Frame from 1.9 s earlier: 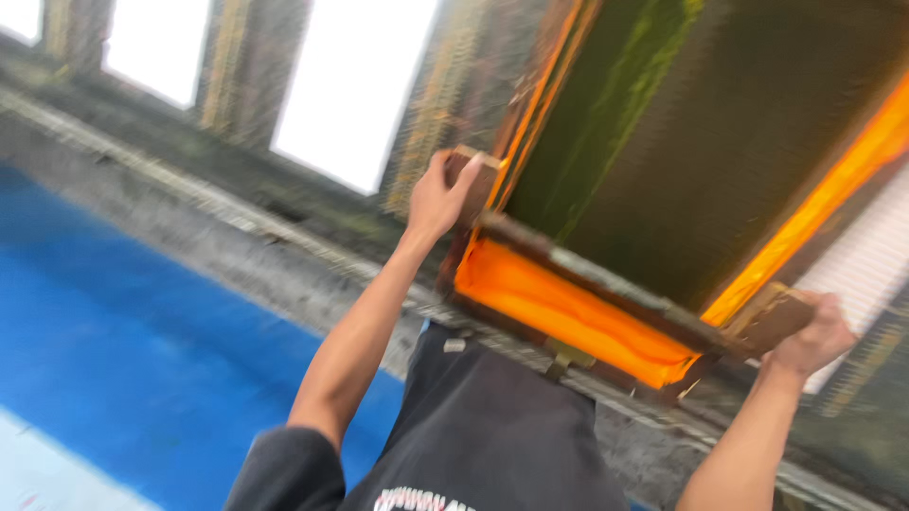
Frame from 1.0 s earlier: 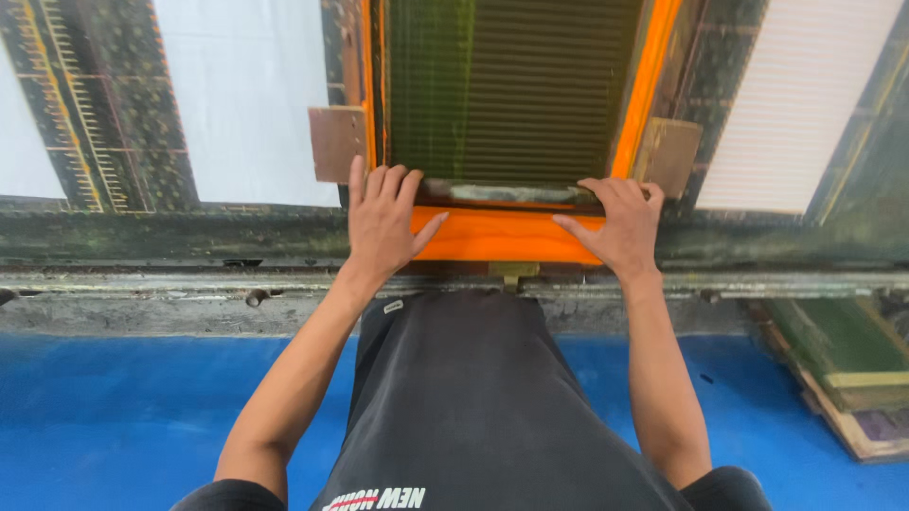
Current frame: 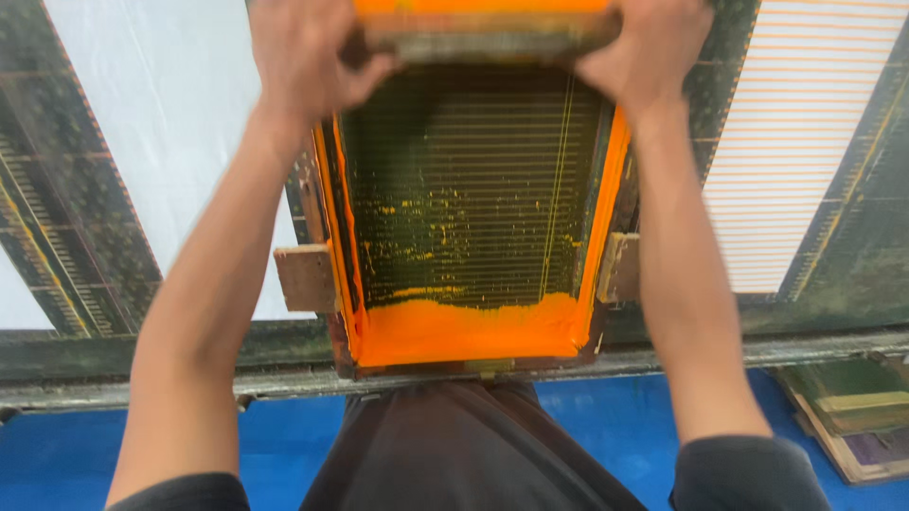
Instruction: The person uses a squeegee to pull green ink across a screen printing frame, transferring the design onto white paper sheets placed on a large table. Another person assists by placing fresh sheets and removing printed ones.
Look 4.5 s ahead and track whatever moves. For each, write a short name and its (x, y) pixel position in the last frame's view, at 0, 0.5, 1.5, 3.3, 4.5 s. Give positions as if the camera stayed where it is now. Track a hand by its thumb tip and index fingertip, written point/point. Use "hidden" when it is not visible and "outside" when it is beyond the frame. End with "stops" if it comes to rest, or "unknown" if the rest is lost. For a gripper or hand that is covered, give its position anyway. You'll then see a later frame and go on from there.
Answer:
wooden screen printing frame with orange ink: (466, 163) (466, 163) (471, 152) (463, 182) (479, 181)
long dark wooden squeegee: (486, 40) (464, 349) (470, 310) (486, 100) (470, 309)
left hand: (391, 60)/(348, 40) (404, 369)/(385, 349) (275, 285)/(268, 262) unknown

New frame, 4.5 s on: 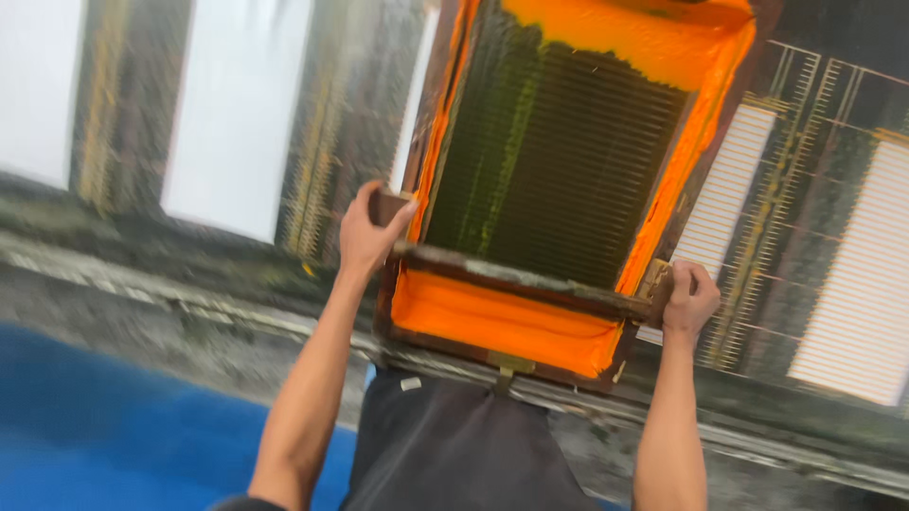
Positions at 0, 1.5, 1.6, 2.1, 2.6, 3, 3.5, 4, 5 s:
wooden screen printing frame with orange ink: (557, 177) (550, 177) (550, 177) (550, 177) (550, 177) (544, 181) (522, 174) (539, 185) (539, 177)
long dark wooden squeegee: (520, 282) (507, 323) (519, 286) (590, 83) (501, 314) (512, 271) (497, 260) (516, 270) (529, 233)
left hand: (421, 203)/(385, 180) (440, 316)/(436, 297) (451, 276)/(449, 255) (507, 73)/(499, 44) (432, 312)/(426, 290) (398, 196)/(382, 180) (374, 177)/(360, 172) (409, 194)/(385, 189) (452, 214)/(459, 202)
right hand: (678, 254)/(673, 261) (596, 357)/(587, 335) (618, 316)/(605, 291) (663, 110)/(687, 108) (565, 350)/(580, 331) (661, 262)/(672, 259) (657, 256)/(644, 260) (665, 257)/(655, 269) (616, 272)/(611, 244)

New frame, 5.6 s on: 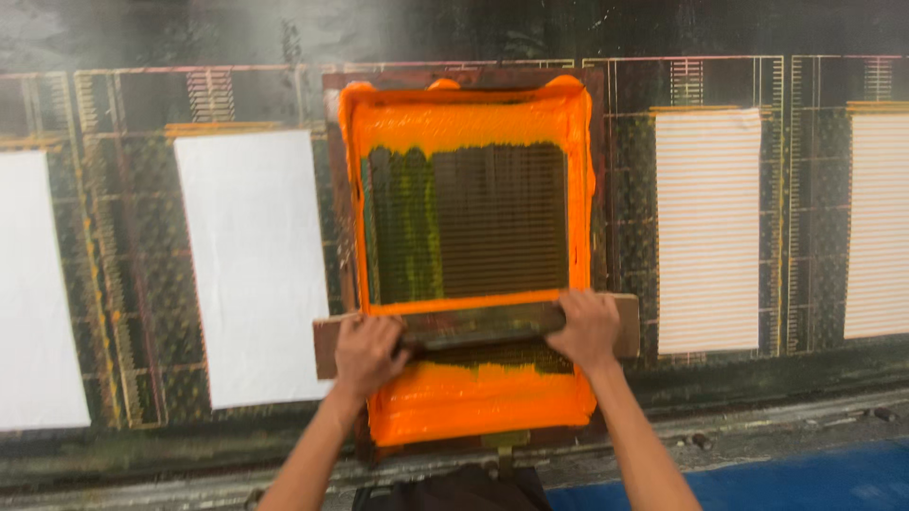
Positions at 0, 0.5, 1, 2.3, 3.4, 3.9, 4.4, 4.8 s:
wooden screen printing frame with orange ink: (472, 258) (472, 258) (490, 246) (456, 259) (456, 259) (456, 259) (450, 253) (431, 248)
long dark wooden squeegee: (479, 326) (464, 379) (491, 347) (463, 398) (466, 338) (467, 359) (450, 356) (427, 353)
left hand: (404, 344)/(400, 323) (372, 372)/(324, 335) (363, 332)/(327, 321) (401, 419)/(384, 403) (399, 352)/(388, 338) (372, 348)/(335, 319) (307, 329)/(285, 321) (278, 313)/(263, 308)
right hand: (550, 320)/(557, 306) (567, 327)/(588, 302) (619, 278)/(625, 285) (546, 391)/(545, 376) (556, 332)/(549, 315) (558, 320)/(582, 276) (595, 287)/(587, 297) (581, 275)/(575, 289)

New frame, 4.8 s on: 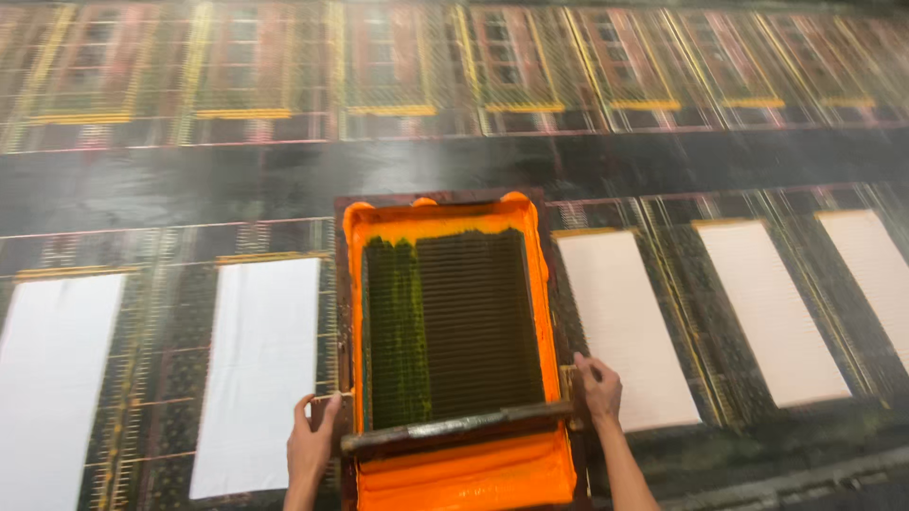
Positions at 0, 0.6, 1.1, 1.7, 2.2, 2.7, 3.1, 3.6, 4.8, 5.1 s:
wooden screen printing frame with orange ink: (452, 348) (477, 344) stops
long dark wooden squeegee: (457, 429) (490, 441) (501, 469) (492, 330) (482, 287) (467, 230) (479, 306) (486, 425) (498, 458) (491, 448)
left hand: (334, 393)/(315, 398) (384, 420)/(351, 410) (438, 502)/(427, 484) (437, 347)/(429, 328) (436, 300)/(427, 281) (423, 236)/(410, 228) (437, 336)/(420, 321) (441, 461)/(426, 450) (441, 481)/(430, 459) (443, 468)/(423, 438)
right hand: (579, 356)/(577, 372) (588, 376)/(600, 368) (585, 470)/(576, 450) (558, 328)/(555, 313) (550, 281)/(539, 270) (538, 233)/(525, 223) (535, 292)/(529, 279) (549, 385)/(532, 370) (557, 457)/(563, 437) (544, 457)/(559, 423)

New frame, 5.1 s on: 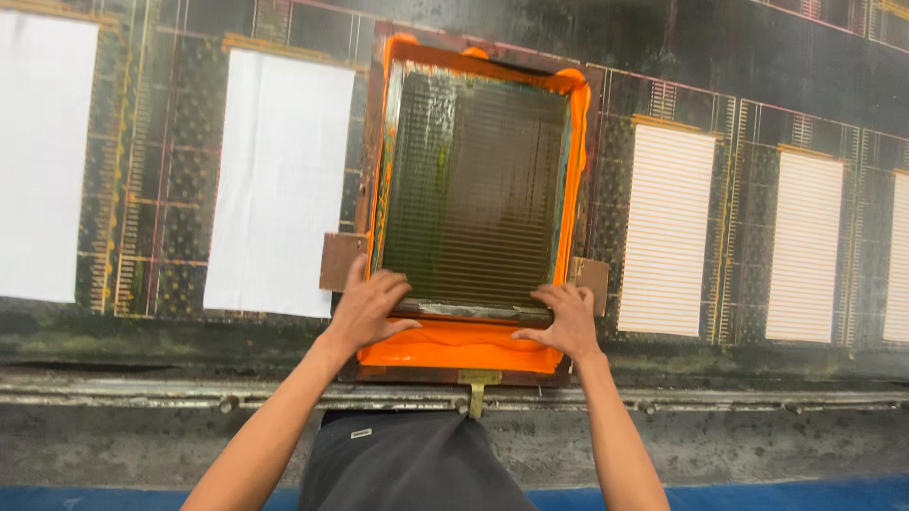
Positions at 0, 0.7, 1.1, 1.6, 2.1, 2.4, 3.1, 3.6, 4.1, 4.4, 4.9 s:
wooden screen printing frame with orange ink: (476, 206) (453, 193) (460, 199) stops
long dark wooden squeegee: (469, 311) (442, 275) (454, 292) (456, 283) (452, 321) (452, 307) (459, 228) (459, 288) (456, 268) stops
left hand: (418, 319)/(403, 287) (318, 205)/(298, 199) (324, 225)/(312, 224) (361, 251)/(326, 228) (396, 332)/(386, 314) (397, 312)/(394, 291) (407, 233)/(399, 216) (417, 306)/(401, 277) (341, 248)/(331, 244) (345, 241)/(335, 238) (315, 241)/(306, 242)
right hand: (517, 329)/(540, 303) (587, 238)/(577, 250) (600, 251)/(591, 261) (569, 250)/(578, 249) (529, 333)/(525, 324) (531, 302)/(520, 293) (526, 238)/(529, 225) (498, 300)/(512, 267) (529, 137)/(517, 122) (553, 114)/(545, 98) (613, 121)/(613, 107)

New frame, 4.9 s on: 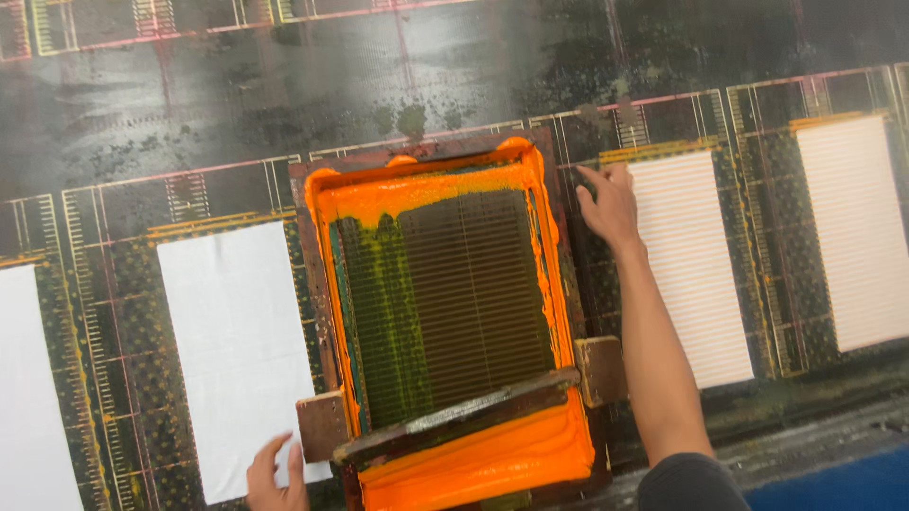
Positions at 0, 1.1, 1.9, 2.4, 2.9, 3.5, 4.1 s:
wooden screen printing frame with orange ink: (445, 324) (428, 336) stops
long dark wooden squeegee: (457, 417) (439, 452) (444, 457) (462, 503) (458, 505) (454, 509) (441, 456)
left hand: (294, 441)/(289, 437) (288, 462)/(270, 439) (388, 504)/(370, 469) outside/(382, 505) unknown
right hand: (582, 193)/(578, 174) (579, 341)/(576, 355) (505, 461)/(510, 420) (554, 484)/(536, 460) unknown

